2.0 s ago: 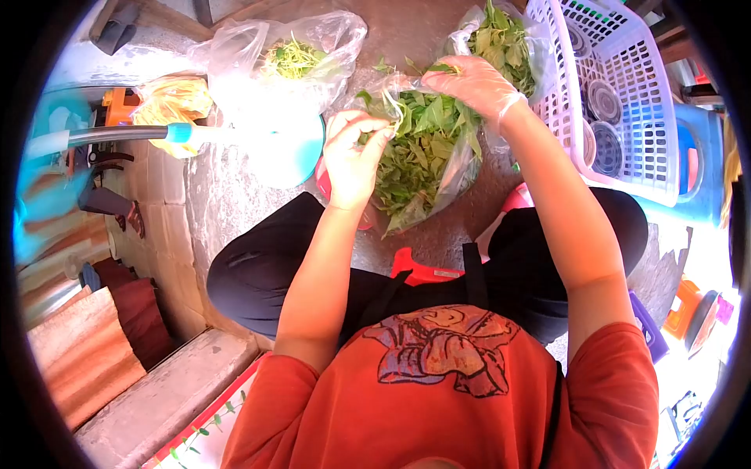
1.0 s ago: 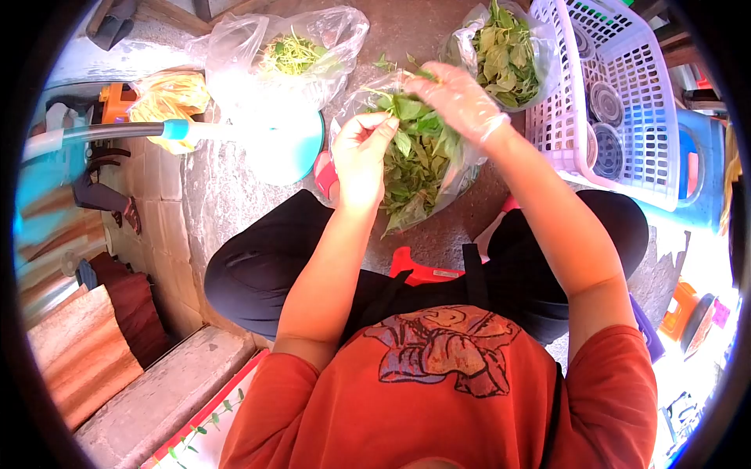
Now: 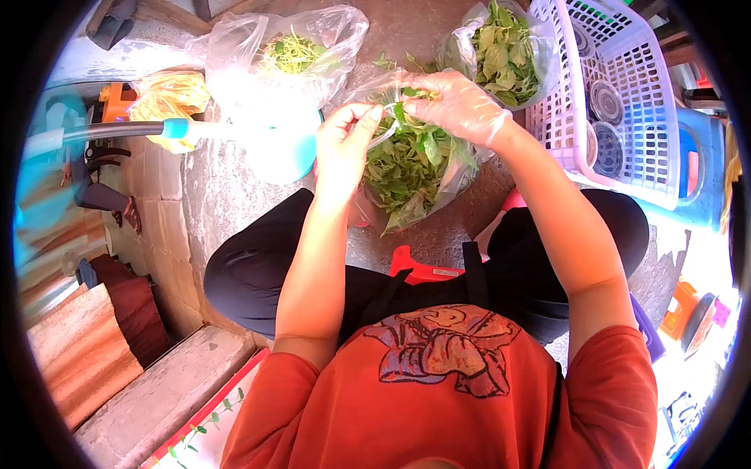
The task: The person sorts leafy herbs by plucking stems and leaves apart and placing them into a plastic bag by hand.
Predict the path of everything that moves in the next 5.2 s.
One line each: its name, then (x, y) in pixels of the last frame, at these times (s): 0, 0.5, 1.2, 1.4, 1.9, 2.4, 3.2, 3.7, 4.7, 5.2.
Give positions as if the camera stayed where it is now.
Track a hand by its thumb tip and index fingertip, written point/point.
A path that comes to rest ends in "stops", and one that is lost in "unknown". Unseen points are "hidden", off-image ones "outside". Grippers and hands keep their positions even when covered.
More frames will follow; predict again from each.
bunch of plucked herb leaves: (427, 122) (456, 90) (484, 55) (474, 62) (469, 62) (473, 62) (461, 124) (443, 121) (447, 90) (473, 90)
herb sprig with a thin stem: (390, 108) (302, 86) hidden hidden hidden hidden hidden hidden hidden hidden
herb sprig with a curved stem: hidden hidden hidden hidden hidden (411, 128) (400, 117) (408, 105) (395, 128) (359, 114)
left hand: (377, 112)/(381, 115) (320, 80)/(313, 88) (422, 148)/(430, 141) (391, 173)/(386, 152) (388, 135)/(385, 124) (415, 140)/(412, 129) (367, 110)/(371, 106) (386, 114)/(388, 111) (396, 120)/(397, 119) (332, 82)/(345, 82)
right hand: (411, 107)/(406, 91) (456, 57)/(461, 43) (490, 57)/(493, 29) (485, 36)/(476, 32) (481, 28)/(470, 27) (486, 30)/(477, 29) (424, 100)/(432, 84) (435, 116)/(434, 105) (457, 71)/(459, 60) (463, 63)/(468, 48)

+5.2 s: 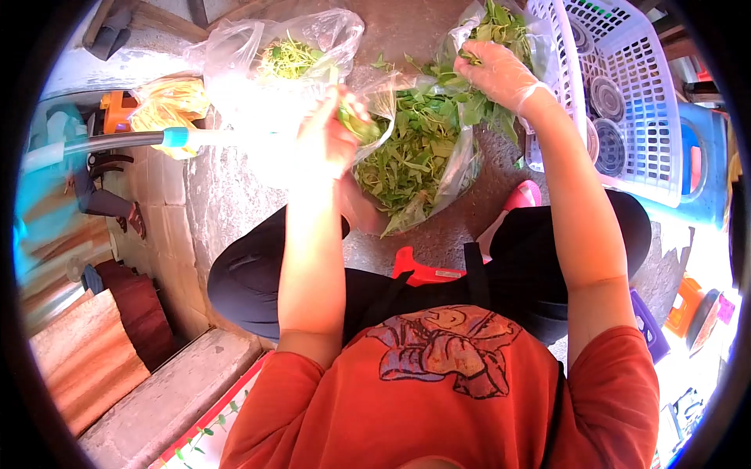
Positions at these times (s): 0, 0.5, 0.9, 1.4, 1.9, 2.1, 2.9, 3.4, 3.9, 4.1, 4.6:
small clear plastic bag of plucked leaves: (505, 45) (505, 45) (505, 45) (505, 45) (505, 45) (505, 45) (505, 45) (505, 45) (505, 45) (505, 45) (490, 28)
bunch of plucked herb leaves: (469, 91) (473, 76) (474, 85) (454, 122) (448, 135) (430, 135) (462, 140) (446, 94) (485, 69) (497, 40) (499, 42)
herb sprig with a curved stem: (354, 120) (306, 55) (299, 51) hidden hidden hidden hidden hidden hidden hidden hidden
short leafy herb sprig: hidden hidden (416, 166) (399, 115) (395, 120) (392, 113) (435, 108) (333, 20) hidden hidden hidden
left hand: (326, 89)/(340, 88) (297, 50)/(281, 46) (416, 168)/(418, 158) (389, 124)/(388, 117) (376, 125)/(380, 111) (370, 103)/(376, 101) (412, 109)/(412, 112) (313, 7)/(316, 12) (308, 20)/(293, 13) (448, 27)/(422, 6) (441, 6)/(444, 9)
right hand: (458, 64)/(464, 49) (466, 41)/(481, 28) (459, 49)/(473, 34) (421, 91)/(428, 79) (414, 113)/(419, 97) (417, 127)/(413, 111) (459, 108)/(461, 82) (449, 72)/(443, 63) (484, 64)/(481, 56) (515, 21)/(514, 18) (460, 66)/(462, 64)

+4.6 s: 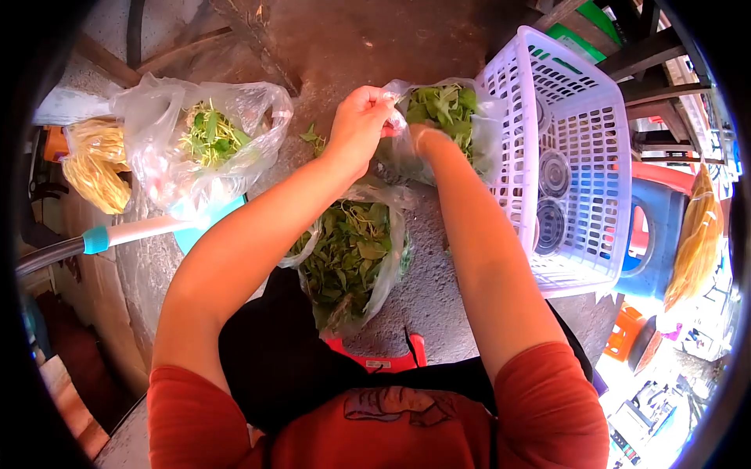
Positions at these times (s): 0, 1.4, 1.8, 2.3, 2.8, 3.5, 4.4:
large clear plastic bag of leafy herbs: (350, 251) (350, 251) (325, 247) (316, 244) (318, 249) (319, 251) (312, 269)
small clear plastic bag of plucked leaves: (444, 127) (426, 148) stops
left hand: (390, 100)/(392, 103) (325, 285)/(328, 273) (260, 228)/(266, 212) (255, 220)/(260, 204) (259, 220)/(263, 209) (266, 226)/(273, 215) (289, 250)/(294, 230)
right hand: (398, 145)/(401, 140) (423, 130)/(395, 137) (331, 241)/(337, 201) (327, 295)/(312, 276) (354, 240)/(344, 230) (338, 276)/(327, 255) (314, 254)/(315, 252)

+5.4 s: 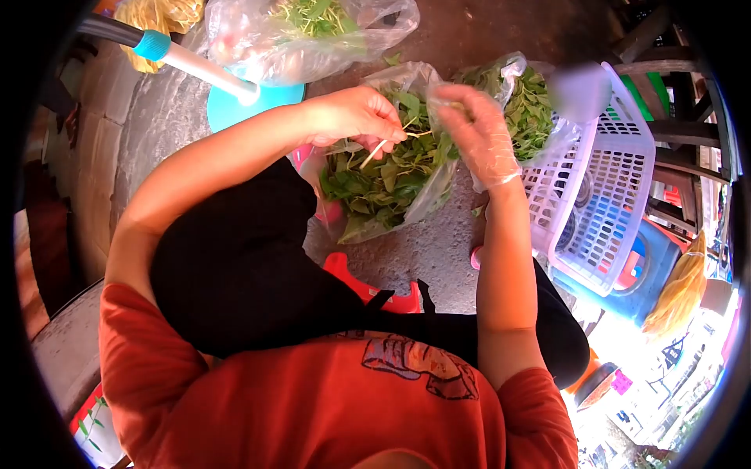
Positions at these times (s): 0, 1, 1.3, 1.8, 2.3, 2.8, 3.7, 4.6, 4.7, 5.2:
bunch of pale herb stems: (387, 141) (394, 135) (403, 143) (398, 142) (394, 128) (398, 119) (349, 22) hidden hidden hidden
handful of plucked herb leaves: (446, 143) (436, 177) (443, 160) (431, 163) (442, 142) (442, 134) (415, 149) (422, 169) stops
leafy herb sprig: hidden hidden hidden hidden hidden hidden hidden (356, 167) (367, 162) (394, 132)
left hand: (404, 134)/(397, 140) (399, 133)/(396, 130) (405, 143)/(399, 140) (390, 145)/(383, 146) (395, 130)/(390, 133) (406, 117)/(401, 121) (356, 3)/(361, 3) (353, 169)/(347, 164) (364, 165)/(357, 162) (400, 115)/(396, 122)
right hand: (447, 109)/(442, 97) (422, 159)/(426, 158) (430, 134)/(436, 140) (420, 147)/(413, 136) (444, 116)/(444, 117) (447, 112)/(445, 118) (416, 125)/(417, 127) (414, 145)/(420, 146) (418, 139)/(424, 141) (409, 144)/(406, 131)

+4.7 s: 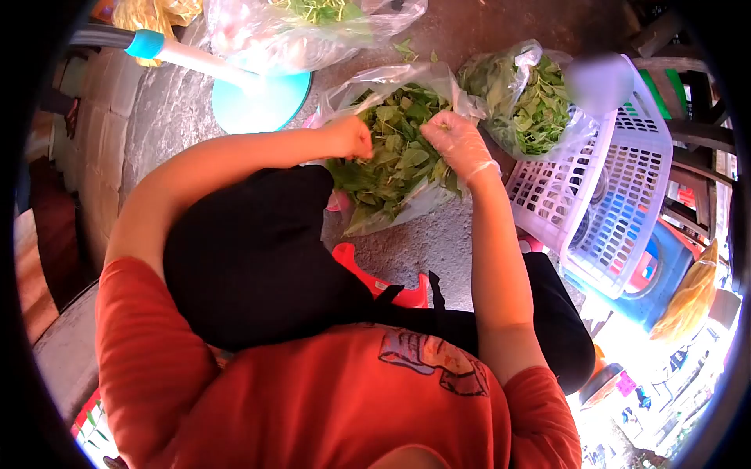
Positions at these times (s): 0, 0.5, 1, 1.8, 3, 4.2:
handful of plucked herb leaves: (432, 157) (432, 160) (424, 155) (419, 140) (452, 167) (458, 203)
leafy herb sprig: (373, 152) (399, 123) (400, 119) (409, 105) hidden hidden
herb sprig with a pale stem: hidden hidden hidden hidden (390, 133) (422, 142)
left hand: (370, 156)/(363, 153) (405, 106)/(401, 113) (410, 109)/(411, 110) (406, 89)/(410, 89) (381, 141)/(383, 128) (399, 154)/(412, 135)
right hand: (426, 130)/(432, 132) (414, 137)/(412, 122) (407, 128)/(406, 128) (422, 114)/(419, 114) (443, 135)/(444, 131) (456, 161)/(458, 150)

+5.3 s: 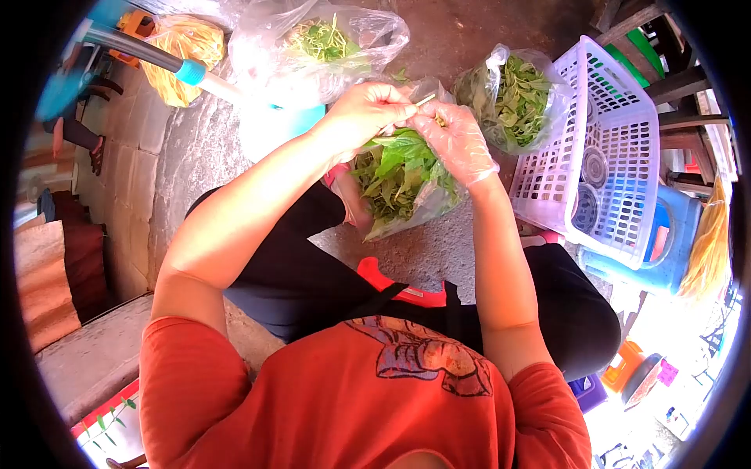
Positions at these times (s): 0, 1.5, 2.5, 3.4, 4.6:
handful of plucked herb leaves: (420, 152) (521, 99) hidden hidden hidden
herb sprig with a pale stem: (408, 113) (342, 71) hidden hidden hidden
long-stemmed leafy herb sprig: hidden hidden (411, 148) (427, 150) (410, 137)
left hand: (415, 111)/(413, 118) (347, 44)/(351, 49) (397, 152)/(395, 151) (413, 146)/(414, 146) (392, 92)/(403, 100)
right hand: (418, 122)/(418, 122) (533, 74)/(532, 68) (459, 161)/(460, 163) (459, 142)/(452, 120) (432, 121)/(427, 125)

